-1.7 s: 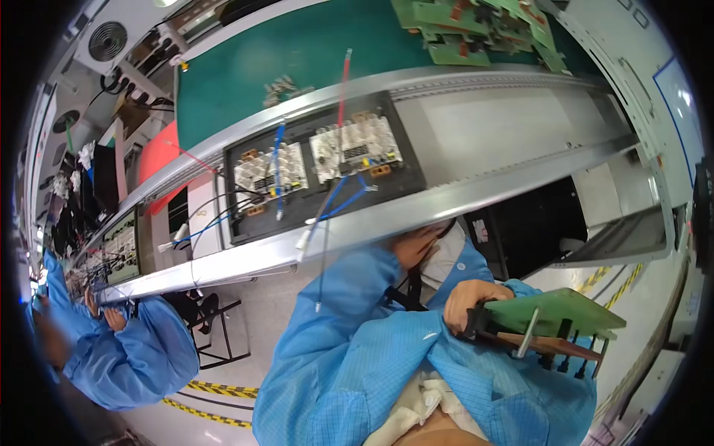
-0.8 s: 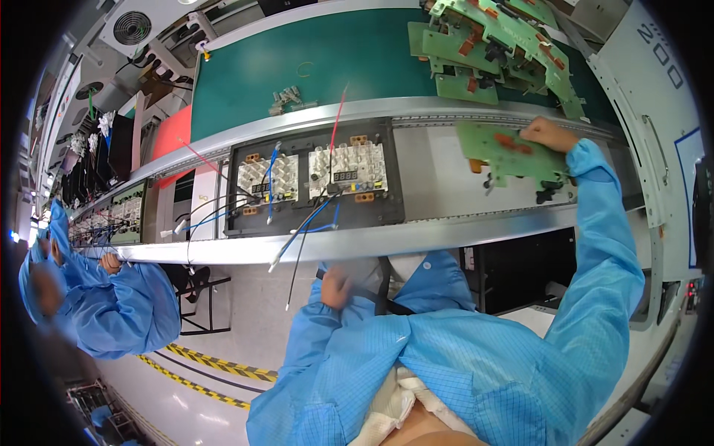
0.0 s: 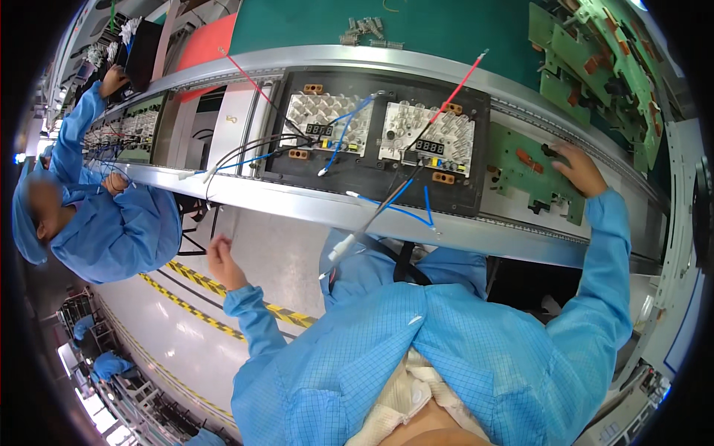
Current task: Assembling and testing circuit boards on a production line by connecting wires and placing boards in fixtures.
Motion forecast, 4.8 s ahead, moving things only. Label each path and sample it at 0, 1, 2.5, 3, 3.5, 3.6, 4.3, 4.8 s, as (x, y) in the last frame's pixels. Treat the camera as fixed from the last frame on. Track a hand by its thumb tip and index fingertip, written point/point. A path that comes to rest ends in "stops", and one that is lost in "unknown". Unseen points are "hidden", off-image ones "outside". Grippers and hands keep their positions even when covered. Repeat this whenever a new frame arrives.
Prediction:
left hand: (221, 243)/(221, 236) (375, 152)/(394, 144) (376, 151)/(382, 136) (389, 155)/(388, 144) (386, 156)/(388, 143) (389, 154)/(388, 144) (393, 155)/(390, 139) (353, 221)/(364, 215)
right hand: (556, 164)/(555, 152) (527, 168)/(516, 161) (508, 178)/(493, 169) (501, 178)/(490, 169) (500, 176)/(488, 167) (499, 175)/(486, 167) (496, 173)/(483, 164) (513, 146)/(501, 134)

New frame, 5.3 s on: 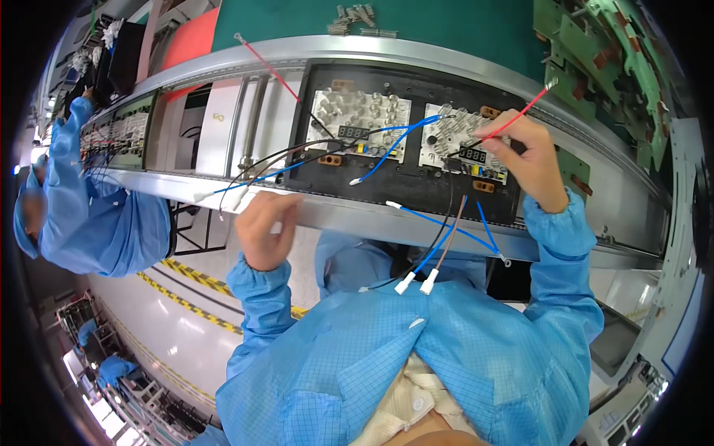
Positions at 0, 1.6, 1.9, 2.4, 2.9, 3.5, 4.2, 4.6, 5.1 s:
bundle of red, blue and black wires: (461, 206) (500, 241) stops
bundle of red, blue and black wires: (301, 156) (326, 168) (367, 179) (407, 189) (405, 190) (389, 189) (393, 190) (386, 184) (378, 186)
left hand: (286, 206)/(297, 196) (318, 193)/(306, 159) (368, 189)/(377, 169) (322, 167)/(320, 148) (343, 219)/(334, 213) (362, 134)/(364, 125) (354, 193)/(365, 180) (346, 194)/(364, 184) (332, 187)/(353, 179)
right hand: (489, 146)/(484, 138) (410, 156)/(368, 136) (405, 168)/(372, 155) (416, 169)/(405, 168) (411, 170)/(394, 168) (434, 165)/(398, 155) (414, 165)/(389, 155) (410, 171)/(390, 158) (406, 169)/(390, 161)

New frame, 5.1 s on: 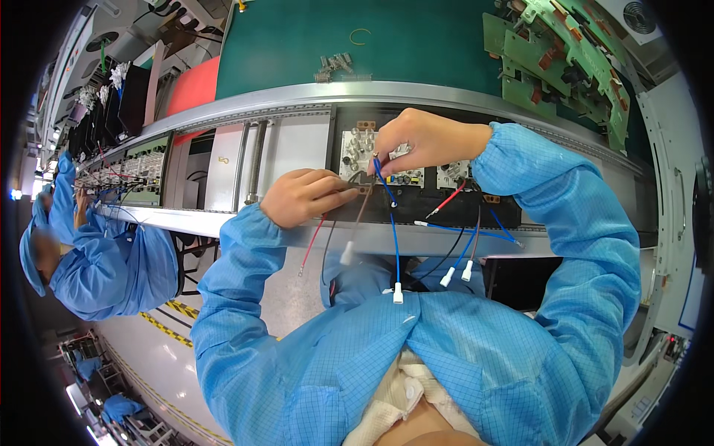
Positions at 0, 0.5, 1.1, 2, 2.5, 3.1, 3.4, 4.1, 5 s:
green fixture cover plate with brown clamps: hidden hidden hidden hidden (553, 187) (539, 184) (542, 182) (601, 202) (494, 30)
bundle of red, blue and black wires: (371, 195) (378, 194) (378, 198) (398, 203) stops
left hand: (333, 199)/(350, 191) (336, 166)/(347, 159) (340, 175)/(357, 156) (376, 190)/(388, 182) (368, 186)/(406, 159) (302, 134)/(318, 129) (288, 145)/(300, 142) (277, 109)/(292, 104) outside
right hand: (390, 173)/(377, 168) (389, 174)/(380, 168) (380, 182)/(378, 174) (427, 202)/(427, 191) (538, 121)/(526, 113) (557, 173)/(551, 174) (563, 173)/(556, 173) (657, 216)/(657, 206) (620, 22)/(604, 11)

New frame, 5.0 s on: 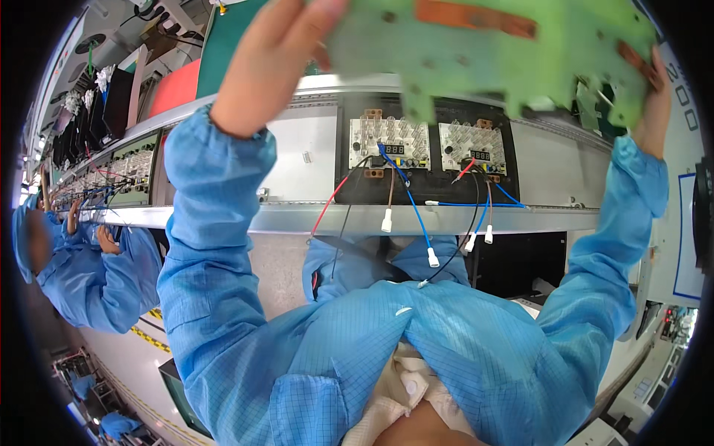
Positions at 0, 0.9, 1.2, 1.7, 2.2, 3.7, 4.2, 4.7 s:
green fixture cover plate with brown clamps: (491, 50) (449, 137) (454, 162) (455, 187) (462, 202) (466, 224) (448, 287) (458, 211)
left hand: (341, 7)/outside (330, 93)/(333, 105) (346, 119)/(346, 128) (350, 155)/(352, 144) (354, 166)/(357, 155) (392, 174)/(415, 134) (382, 229)/(422, 195) (372, 165)/(396, 132)
right hand: (654, 56)/(636, 38) (569, 138)/(565, 90) (566, 150)/(554, 117) (572, 178)/(547, 159) (579, 203)/(556, 187) (559, 220)/(557, 185) (548, 311)/(547, 262) (567, 217)/(564, 187)

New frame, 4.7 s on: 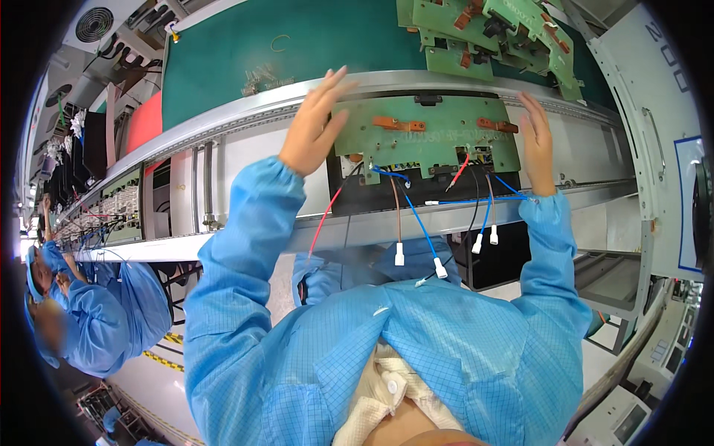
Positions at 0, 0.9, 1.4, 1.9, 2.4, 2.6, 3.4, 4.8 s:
green fixture cover plate with brown clamps: (426, 136) (348, 74) (346, 139) stops
black carrier tray with two circuit boards: (426, 162) (354, 98) (347, 163) stops
bundle of red, blue and black wires: (484, 196) (484, 196) (343, 126) (359, 148) (380, 135) (382, 127) (351, 133) (435, 158)
left hand: (344, 118)/(356, 86) (363, 198)/(369, 165) (355, 137)/(309, 94) (369, 147)/(349, 121) (394, 136)/(388, 130) (394, 131)/(389, 110) (206, 347)/(199, 309) (449, 173)/(416, 167)
right hand: (526, 120)/(516, 100) (444, 86)/(433, 80) (412, 91)/(395, 58) (371, 149)/(349, 109) (393, 148)/(390, 132) (394, 131)/(390, 120) (368, 134)/(373, 127) (406, 181)/(408, 173)

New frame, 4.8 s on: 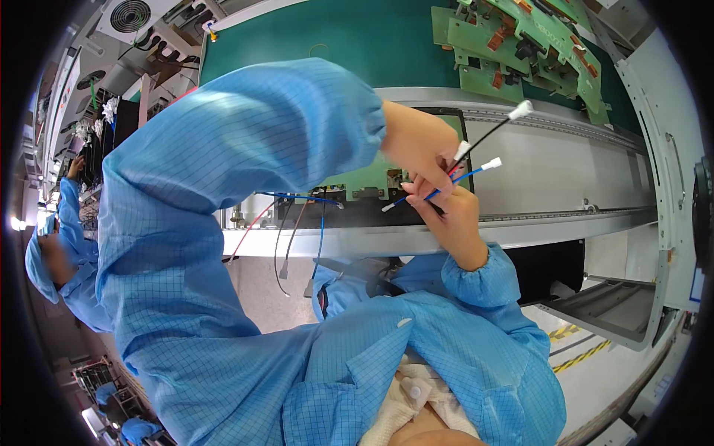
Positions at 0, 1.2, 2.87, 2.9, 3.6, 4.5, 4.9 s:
bundle of red, blue and black wires: (444, 181) (434, 151) (424, 141) (424, 142) (429, 144) stops
left hand: (447, 194)/(419, 187) (439, 144)/(428, 135) (427, 129)/(420, 126) (427, 128)/(421, 126) (424, 128)/(420, 117) (433, 115)/(423, 103) (439, 100)/(427, 99)
right hand: (410, 200)/(413, 193) (426, 159)/(434, 174) (426, 153)/(439, 136) (427, 153)/(439, 136) (436, 154)/(436, 134) (468, 120)/(460, 108) (440, 83)/(451, 79)

